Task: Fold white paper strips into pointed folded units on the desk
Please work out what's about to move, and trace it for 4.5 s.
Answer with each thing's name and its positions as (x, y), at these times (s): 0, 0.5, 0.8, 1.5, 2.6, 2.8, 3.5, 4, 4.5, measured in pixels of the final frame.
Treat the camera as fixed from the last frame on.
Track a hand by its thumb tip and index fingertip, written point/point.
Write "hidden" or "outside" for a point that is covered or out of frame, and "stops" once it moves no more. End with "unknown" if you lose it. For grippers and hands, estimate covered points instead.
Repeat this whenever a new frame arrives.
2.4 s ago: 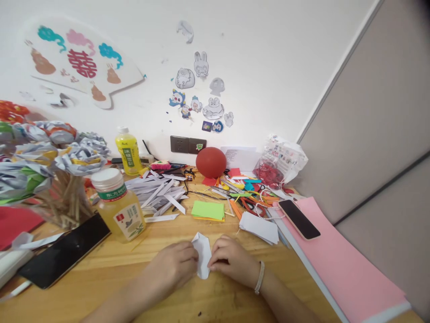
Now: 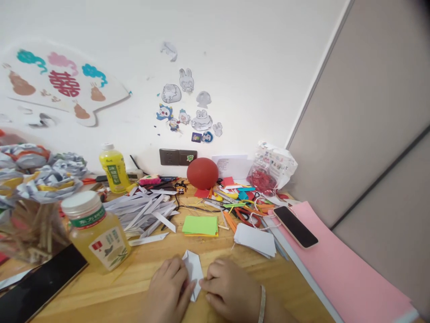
left hand: (193, 280)/(188, 288) (193, 281)/(187, 292) (191, 279)/(184, 290) (190, 280)/(184, 289) (180, 274)/(195, 256) (181, 273)/(191, 253) (184, 277)/(181, 288) (185, 275)/(182, 287) (184, 273)/(184, 283)
right hand: (205, 296)/(202, 293) (198, 303)/(205, 308) (195, 309)/(202, 318) (199, 306)/(203, 316) (204, 294)/(209, 281) (210, 275)/(214, 276) (211, 277)/(213, 279) stops

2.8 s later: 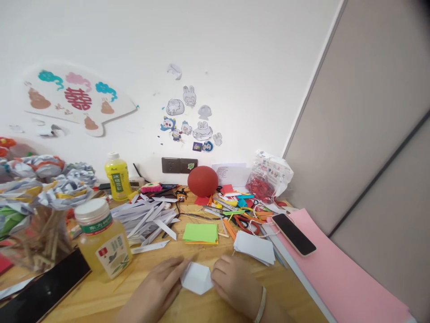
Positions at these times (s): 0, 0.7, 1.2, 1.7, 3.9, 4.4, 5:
white paper strip: (197, 277) (198, 280) (198, 277) (199, 278) (191, 279) (200, 288) (197, 285)
left hand: (182, 281)/(192, 260) (185, 285)/(182, 296) (185, 283)/(183, 295) (185, 281)/(184, 291) unknown
right hand: (210, 283)/(214, 284) (211, 285)/(213, 287) (209, 284)/(211, 288) (209, 287)/(211, 287) (204, 284)/(203, 278) (206, 295)/(200, 281) (208, 295)/(210, 285)

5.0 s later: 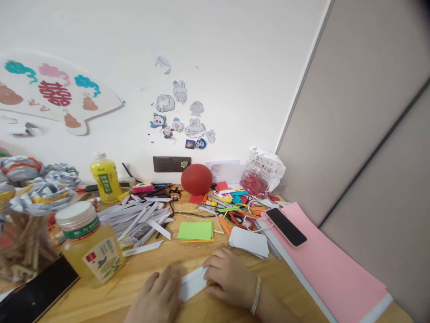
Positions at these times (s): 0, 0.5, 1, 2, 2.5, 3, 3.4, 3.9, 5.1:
left hand: (177, 292)/(183, 287) (177, 287)/(186, 278) (174, 292)/(179, 299) (179, 280)/(180, 288) (178, 281)/(179, 289) (185, 296)/(193, 290) (185, 311)/(194, 294) (182, 309)/(190, 296) (186, 279)/(186, 286)
right hand: (205, 292)/(206, 282) (203, 280)/(206, 279) (205, 283)/(207, 283) (208, 275)/(209, 280) (208, 274)/(209, 280) (207, 275)/(209, 279) (207, 276)/(210, 276) (211, 278)/(212, 274) (202, 278)/(205, 273)

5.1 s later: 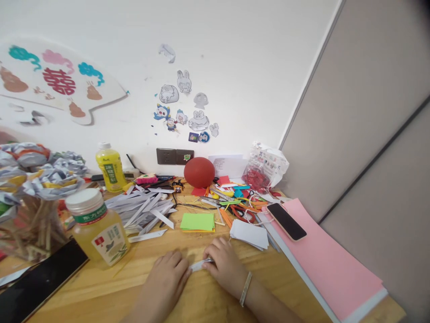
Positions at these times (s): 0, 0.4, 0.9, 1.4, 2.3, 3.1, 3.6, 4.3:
white paper strip: (198, 266) (195, 268) (195, 273) (194, 277) (199, 267) (201, 272) (181, 227) (142, 234)
white paper strip: (249, 234) (249, 234) (249, 234) (249, 234) (249, 234) (249, 234) (249, 234) (240, 231)
left hand: (188, 266)/(187, 272) (186, 268)/(184, 275) (189, 273)/(184, 288) (188, 279)/(185, 293) (183, 272)/(170, 292) (188, 269)/(166, 295) (180, 267)/(178, 285) (170, 261)/(174, 247)
right hand: (203, 265)/(205, 261) (201, 268)/(203, 264) (203, 270)/(203, 273) (199, 277)/(199, 279) (211, 264)/(217, 271) (211, 264)/(223, 275) (193, 221)/(185, 223) (249, 237)/(242, 231)

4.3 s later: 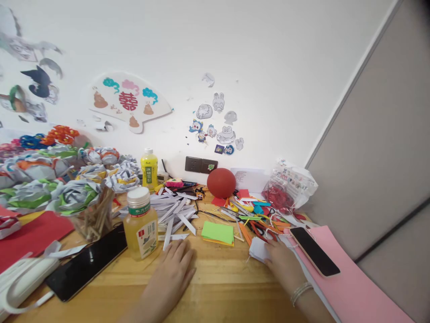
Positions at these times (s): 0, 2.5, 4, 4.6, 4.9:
white paper strip: (261, 249) (212, 280) stops
left hand: (190, 265)/(194, 252) outside/(224, 310) outside/(225, 310) outside/(224, 311) outside/(226, 310)
right hand: (270, 259)/(262, 250) (224, 280)/(220, 283) (222, 278)/(220, 278) stops

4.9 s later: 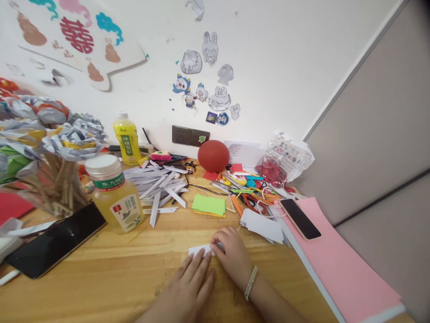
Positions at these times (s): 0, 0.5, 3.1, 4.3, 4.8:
white paper strip: (204, 250) (206, 249) (213, 246) (198, 257) (202, 250)
left hand: (195, 289)/(215, 272) (193, 289)/(214, 271) (189, 270)/(207, 255) (193, 258)/(197, 259) (202, 265)/(193, 276)
right hand: (213, 243)/(211, 247) (213, 249)/(213, 244) (218, 248)/(217, 245) (213, 268)/(206, 266) (211, 264)/(215, 272)

